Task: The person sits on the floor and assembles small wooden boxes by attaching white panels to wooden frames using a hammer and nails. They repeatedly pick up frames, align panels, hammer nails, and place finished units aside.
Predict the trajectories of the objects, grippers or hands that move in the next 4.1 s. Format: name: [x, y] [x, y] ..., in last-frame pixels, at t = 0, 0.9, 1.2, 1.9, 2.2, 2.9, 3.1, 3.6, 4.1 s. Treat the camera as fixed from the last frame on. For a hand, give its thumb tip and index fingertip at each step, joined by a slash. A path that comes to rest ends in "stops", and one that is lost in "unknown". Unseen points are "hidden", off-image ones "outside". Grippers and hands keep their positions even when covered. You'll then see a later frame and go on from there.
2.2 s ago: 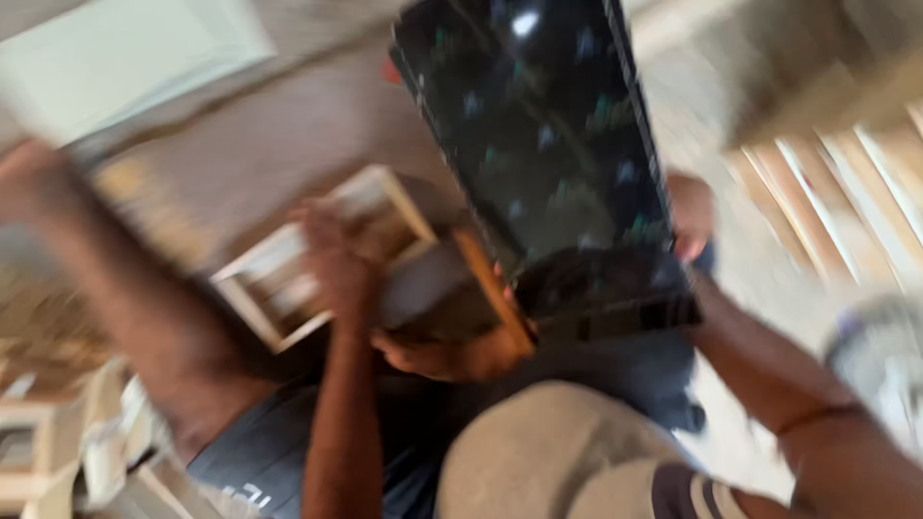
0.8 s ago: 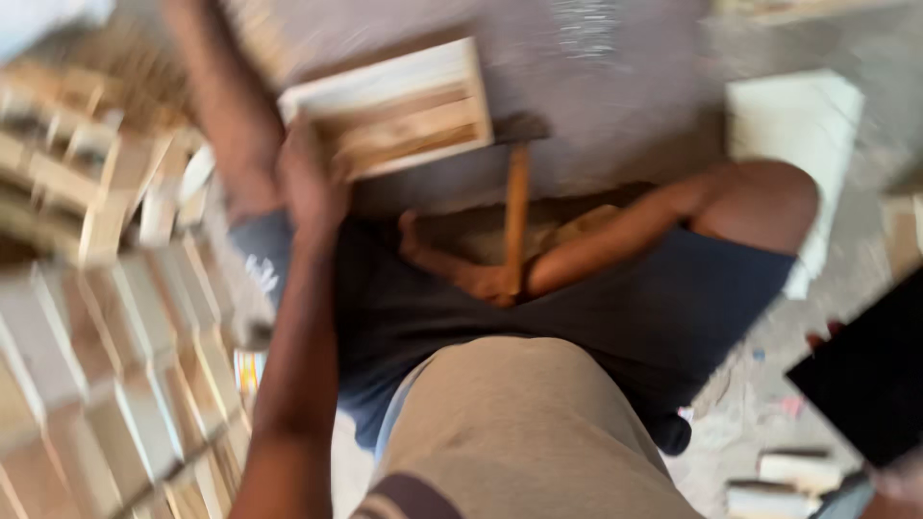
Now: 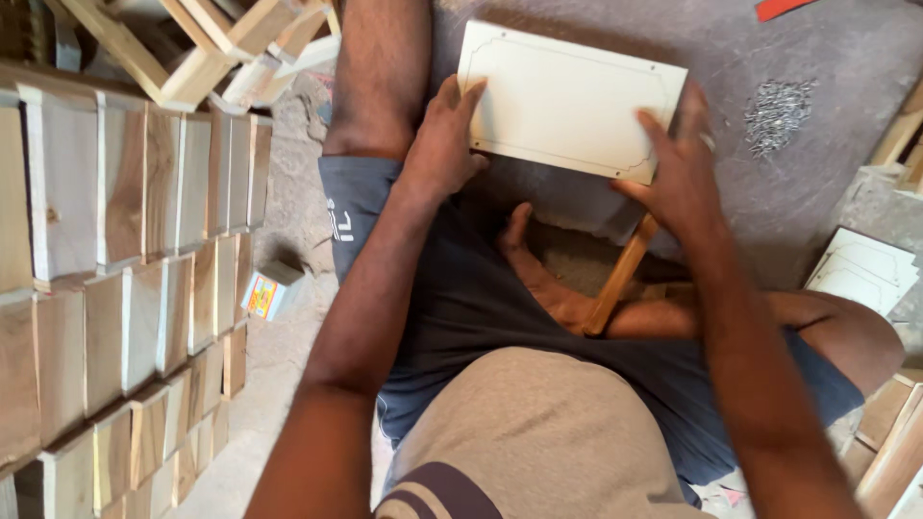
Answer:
white panel with black back: [570, 101] [563, 71] [565, 62] [572, 62] [560, 51] [593, 64] [577, 70] stops
left hand: [481, 156]/[476, 75] [479, 120]/[477, 72] [607, 35]/[598, 21] unknown
right hand: [608, 185]/[633, 113] [636, 132]/[655, 106] [640, 137]/[660, 108] [646, 133]/[668, 106] [641, 135]/[671, 113] [638, 133]/[671, 107] stops

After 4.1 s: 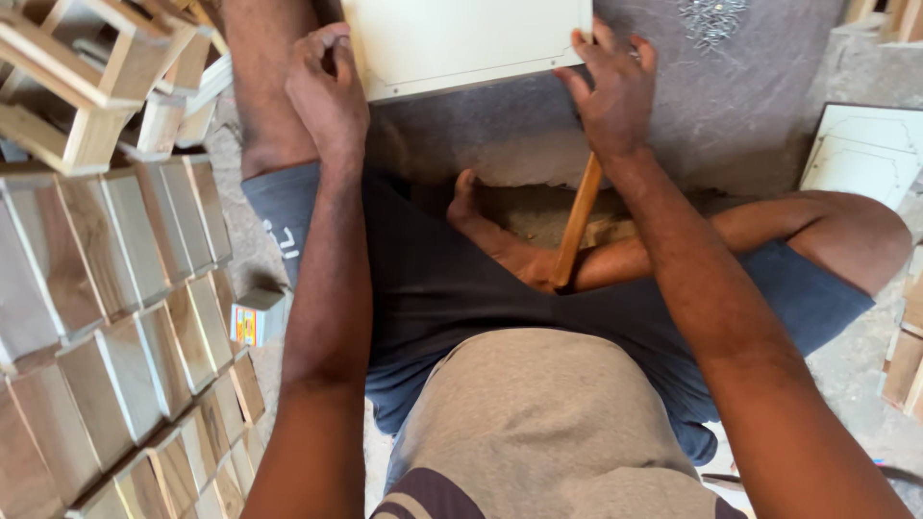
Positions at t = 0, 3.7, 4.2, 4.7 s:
wooden box frame: hidden [447, 66] [459, 63] [472, 60]
white panel with black back: [469, 36] [429, 57] [448, 54] [467, 51]
wooden-handled hammer: [581, 213] [826, 249] [635, 214] [604, 160]
left hand: [344, 40]/[347, 29] [532, 72]/[518, 46] unknown
right hand: [559, 76]/[580, 37] [676, 188]/[676, 166] [617, 233]/[627, 231] [588, 208]/[611, 204]

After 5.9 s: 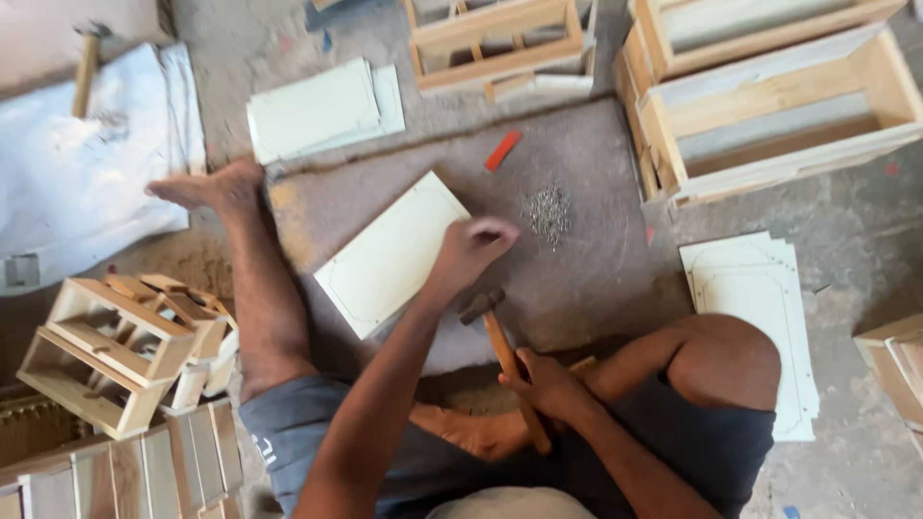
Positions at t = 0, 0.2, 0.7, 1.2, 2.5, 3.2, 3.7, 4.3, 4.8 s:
wooden-handled hammer: [505, 353] [502, 353] [494, 379] [494, 379] [465, 356] [415, 335] [400, 347] [447, 306] [506, 376]
left hand: [503, 238]/[505, 234] [396, 283]/[398, 270] [321, 319]/[323, 309] [324, 314]/[326, 304] [360, 327]/[357, 323] [366, 326]/[352, 302] [360, 324]/[328, 266] [351, 343]/[325, 290] [359, 289]/[345, 281]
right hand: [499, 376]/[517, 356] [500, 374]/[515, 352] [524, 357]/[541, 329] [516, 357]/[543, 312] [471, 392]/[483, 395] [428, 370]/[435, 348] [410, 369]/[410, 349] [453, 354]/[467, 344] [501, 393]/[516, 400]

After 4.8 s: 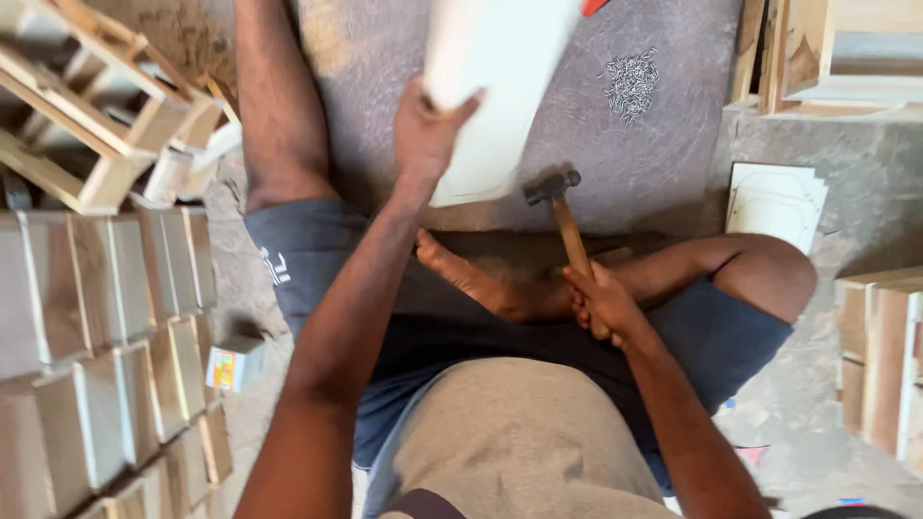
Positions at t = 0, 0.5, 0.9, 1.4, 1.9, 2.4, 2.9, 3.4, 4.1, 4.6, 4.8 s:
wooden box frame: [487, 89] [479, 81] [465, 90] [464, 85] [464, 85] [464, 85] [463, 87] [465, 87] [481, 72] [505, 77] [505, 77]
white panel with black back: [498, 87] [477, 74] [463, 84] [461, 77] [461, 77] [461, 77] [460, 79] [462, 81] [478, 65] [502, 69] [502, 69]
wooden-handled hammer: [573, 242] [600, 202] [615, 160] [599, 197] [596, 205] [595, 201] [597, 184] [616, 141] [616, 210] [607, 210] [596, 211]
left hand: [480, 89]/[450, 76] [529, 126]/[524, 50] [525, 122]/[516, 51] [637, 45]/[624, 42] [587, 91]/[592, 83] [530, 91]/[529, 83] [542, 103]/[542, 95] [537, 107]/[544, 73] [563, 82]/[570, 24] [652, 70]/[652, 74] [655, 96]/[661, 90]
right hand: [565, 257]/[572, 268] [594, 239]/[599, 253] [601, 199]/[604, 214] [580, 217]/[584, 226] [579, 220]/[583, 227] [593, 212]/[581, 211] [584, 209]/[590, 208] [603, 184]/[617, 169] [607, 231]/[615, 240] [593, 227]/[598, 239] [586, 227]/[593, 237]

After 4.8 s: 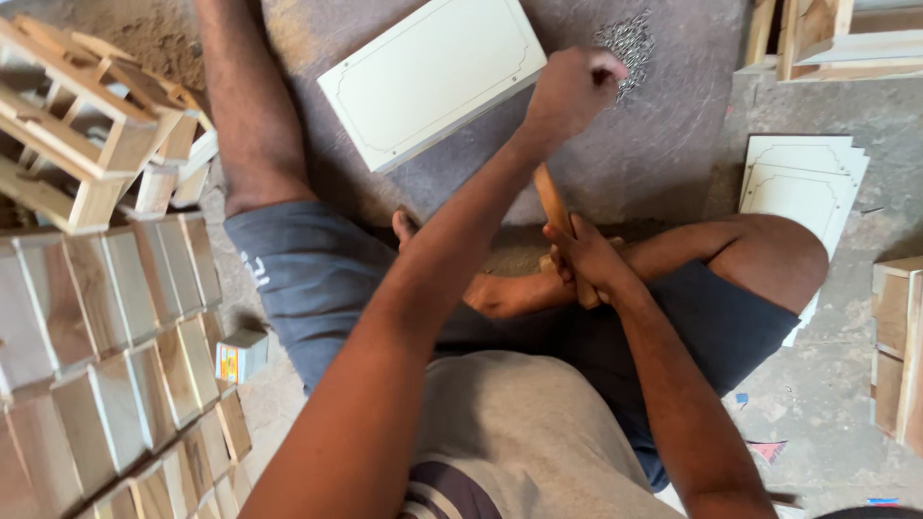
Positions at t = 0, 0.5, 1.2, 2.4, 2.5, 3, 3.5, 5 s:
wooden box frame: [436, 84] [436, 84] [464, 107] [470, 94] [470, 93] [458, 101] [466, 93] [511, 211]
white panel with black back: [433, 75] [433, 75] [464, 99] [470, 87] [470, 86] [459, 88] [465, 80] [485, 146]
wooden-handled hammer: [557, 211] [552, 202] [484, 180] [498, 130] [546, 140] [541, 254] [543, 252] hidden
left hand: [604, 84]/[611, 76] [367, 136]/[365, 128] [413, 145]/[411, 139] unknown
right hand: [547, 228]/[557, 237] [545, 233]/[556, 235] [489, 223]/[500, 198] [498, 188]/[512, 176] [526, 203]/[539, 196] [531, 255]/[554, 229] [527, 264]/[553, 239] [506, 304]/[541, 242]

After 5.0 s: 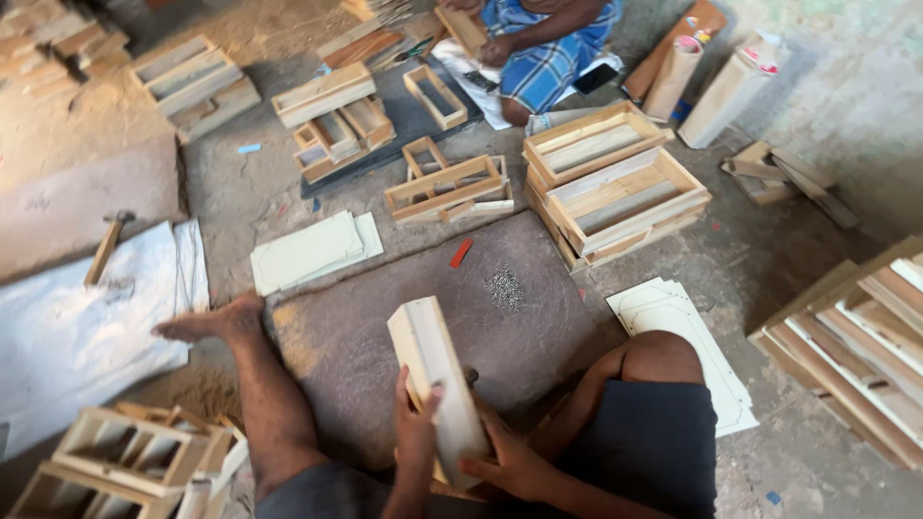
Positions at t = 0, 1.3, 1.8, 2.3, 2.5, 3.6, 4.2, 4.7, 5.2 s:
left hand: [437, 387]/[411, 363] [446, 404]/[435, 387] [434, 415]/[424, 394] [439, 410]/[430, 383] [402, 413]/[393, 389] [360, 402]/[347, 389] [352, 402]/[344, 386] [361, 405]/[352, 388] [350, 390]/[326, 371]
right hand: [464, 461]/[472, 407] [908, 237]/outside unknown

